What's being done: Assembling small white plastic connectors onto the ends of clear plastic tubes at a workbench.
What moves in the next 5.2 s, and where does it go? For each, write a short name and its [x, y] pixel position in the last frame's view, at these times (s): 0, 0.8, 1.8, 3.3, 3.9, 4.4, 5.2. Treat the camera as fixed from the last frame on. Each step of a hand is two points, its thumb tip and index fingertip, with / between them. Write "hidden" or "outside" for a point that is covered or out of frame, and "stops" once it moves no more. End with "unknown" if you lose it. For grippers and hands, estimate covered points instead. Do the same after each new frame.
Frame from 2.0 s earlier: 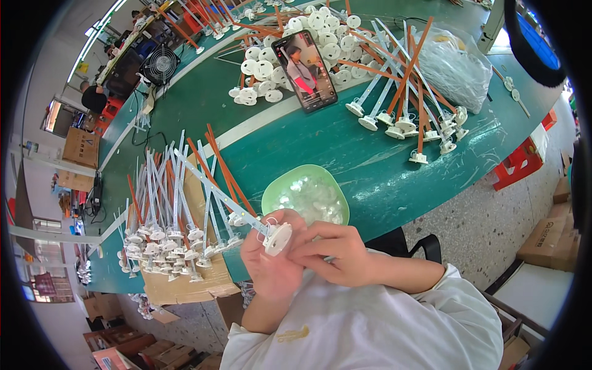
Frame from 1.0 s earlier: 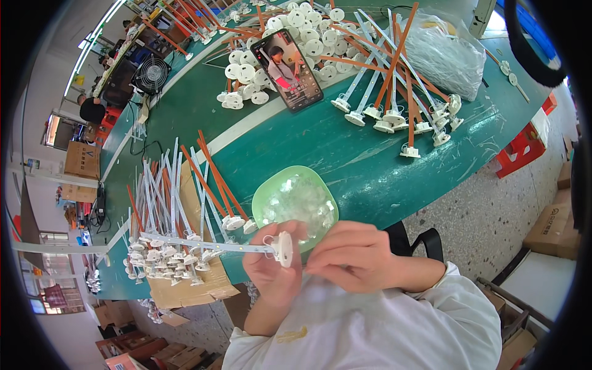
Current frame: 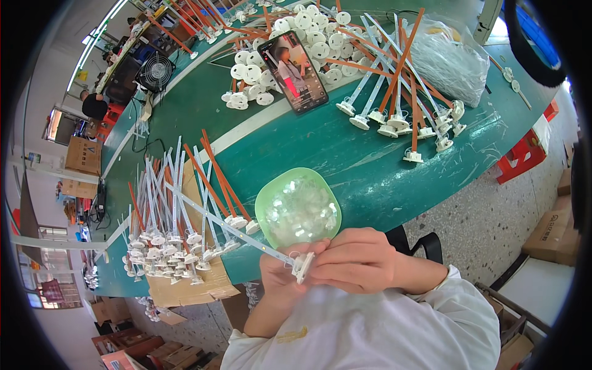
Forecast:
LED strip with white round connector: [233, 230] [239, 225] [206, 191] [199, 187] stops
orange-backed LED strip with white round connector: [401, 63] [401, 63] [401, 63] [271, 171] [245, 172] [227, 181] [266, 167]
left hand: [302, 295]/[305, 244] [301, 281]/[310, 240] [214, 218]/[207, 223] [310, 271]/[324, 238] [305, 267]/[307, 242] [303, 275]/[300, 243] [307, 270]/[301, 235]
right hand: [326, 272]/[320, 266] [318, 266]/[315, 261] [422, 143]/[423, 134] [332, 253]/[334, 245] [324, 257]/[317, 253] [323, 264]/[313, 265] [318, 262]/[317, 253]

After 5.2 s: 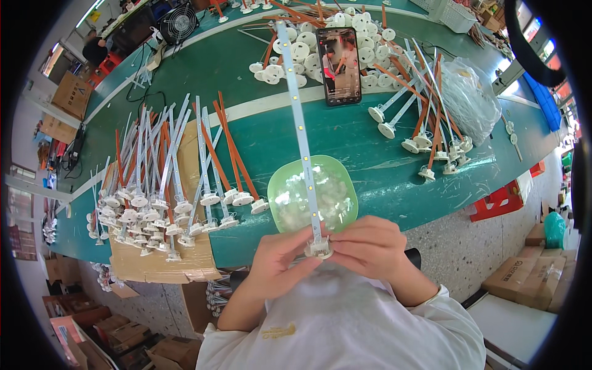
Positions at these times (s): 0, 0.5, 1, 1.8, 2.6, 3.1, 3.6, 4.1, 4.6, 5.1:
orange-backed LED strip with white round connector: [302, 143] [454, 176] [460, 206] [236, 156] [224, 154] [220, 141] [247, 140] [250, 151] [271, 168] [259, 162]
left hand: [316, 260]/[322, 221] [343, 265]/[352, 242] [345, 265]/[355, 237] [277, 251]/[284, 221] [274, 240]/[274, 211] [293, 244]/[293, 197] [262, 257]/[288, 203] [262, 258]/[280, 197] [299, 227]/[317, 191] [313, 224]/[319, 192]
right hand: [331, 253]/[337, 243] [347, 258]/[347, 249] [348, 254]/[350, 246] [319, 216]/[316, 206] [319, 221]/[318, 218] [305, 259]/[298, 255] [317, 237]/[319, 229] [329, 238]/[330, 237] [337, 225]/[341, 222] [329, 234]/[335, 218]

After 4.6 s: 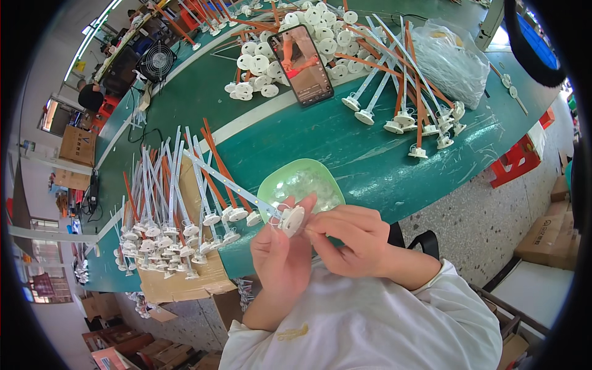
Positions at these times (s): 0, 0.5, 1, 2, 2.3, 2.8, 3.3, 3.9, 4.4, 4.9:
orange-backed LED strip with white round connector: [235, 188] [227, 185] [192, 167] hidden hidden hidden hidden hidden hidden hidden
orange-backed LED strip with white round connector: [404, 79] [404, 79] [404, 79] [415, 87] [356, 146] [302, 141] [229, 176] [252, 161] [257, 164] [228, 146]
left hand: [274, 235]/[289, 198] [293, 230]/[297, 198] [243, 222]/[237, 212] [228, 222]/[214, 215] [306, 249]/[307, 229] [306, 252]/[301, 212] [288, 258]/[300, 227] [299, 263]/[294, 231] [300, 257]/[292, 233] [300, 263]/[295, 231]
right hand: [317, 228]/[316, 224] [313, 236]/[311, 221] [356, 190]/[357, 182] [415, 128]/[421, 109] [351, 210]/[369, 198] [324, 240]/[326, 237] [321, 246]/[312, 247] [316, 249]/[308, 240] [318, 246]/[306, 243] [315, 249]/[304, 252]

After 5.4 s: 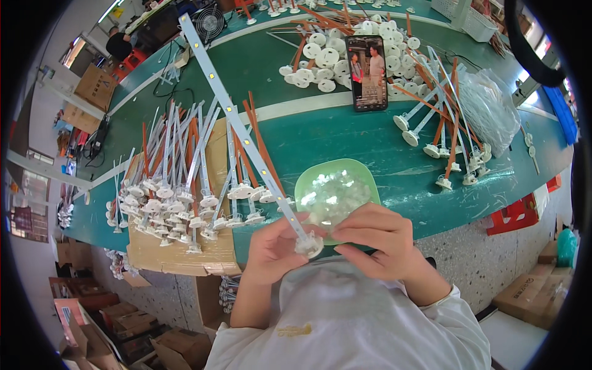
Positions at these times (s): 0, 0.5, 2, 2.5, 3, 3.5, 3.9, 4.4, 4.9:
orange-backed LED strip with white round connector: [242, 134] [418, 218] [464, 208] [419, 167] [260, 140] [261, 132] [247, 124] [293, 112] [263, 129]
left hand: [309, 260]/[308, 208] [375, 254]/[378, 201] [415, 245]/[429, 223] [370, 283]/[378, 252] [296, 251]/[302, 225] [299, 238]/[304, 211] [292, 209]/[294, 179] [305, 210]/[323, 176] [307, 232]/[315, 181]
right hand: [347, 243]/[341, 234] [390, 228]/[392, 226] [439, 211]/[439, 211] [387, 242]/[388, 242] [347, 220]/[339, 211] [347, 216]/[348, 209] [348, 219]/[347, 207] [336, 247]/[331, 235] [349, 247]/[347, 245]

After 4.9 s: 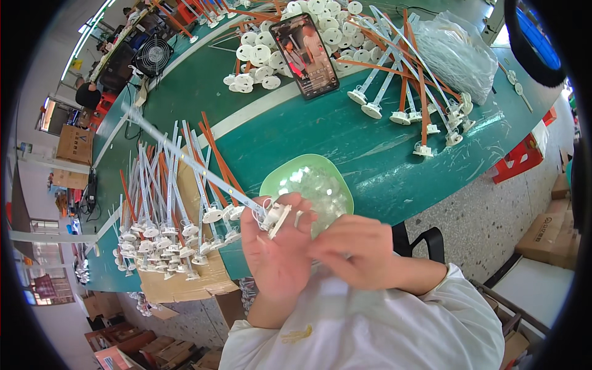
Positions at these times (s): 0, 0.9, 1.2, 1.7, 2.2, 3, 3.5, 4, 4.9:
orange-backed LED strip with white round connector: [192, 164] [198, 183] [200, 183] [226, 181] [234, 178] [241, 175] [237, 178] [256, 175] [233, 200]
left hand: [260, 252]/[261, 196] [271, 257]/[266, 202] [259, 266]/[260, 210] [264, 249]/[277, 192] [298, 238]/[305, 192] [298, 242]/[311, 201] unknown
right hand: [323, 251]/[317, 250] [324, 234]/[319, 231] [319, 243]/[323, 232] [334, 239]/[335, 239] [325, 231]/[327, 226] [325, 235]/[322, 235] [325, 232]/[323, 228] [327, 235]/[323, 229] [333, 237]/[329, 232]

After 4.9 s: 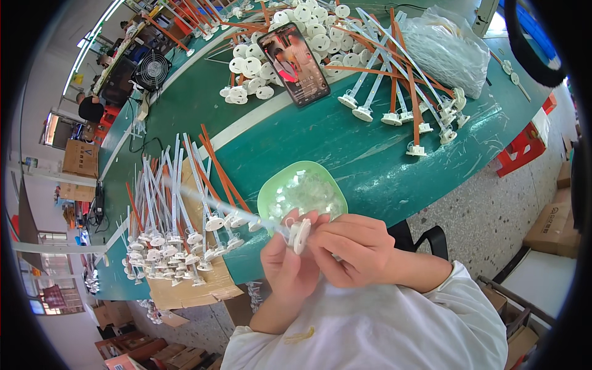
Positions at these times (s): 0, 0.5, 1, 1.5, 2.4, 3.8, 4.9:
orange-backed LED strip with white round connector: [229, 209] [236, 267] [233, 269] [215, 260] [181, 203] hidden hidden
orange-backed LED strip with white round connector: hidden hidden hidden hidden [398, 61] [250, 188] [191, 231]
left hand: [292, 257]/[299, 209] [311, 303]/[313, 255] [313, 293]/[309, 253] [314, 291]/[306, 253] [198, 236]/[186, 235] [311, 281]/[308, 254] [269, 258]/[262, 226]
right hand: [325, 241]/[320, 236] [329, 275]/[327, 272] [333, 273]/[329, 271] [326, 277]/[327, 271] [440, 96]/[447, 98] [332, 261]/[330, 257] [321, 224]/[308, 214]

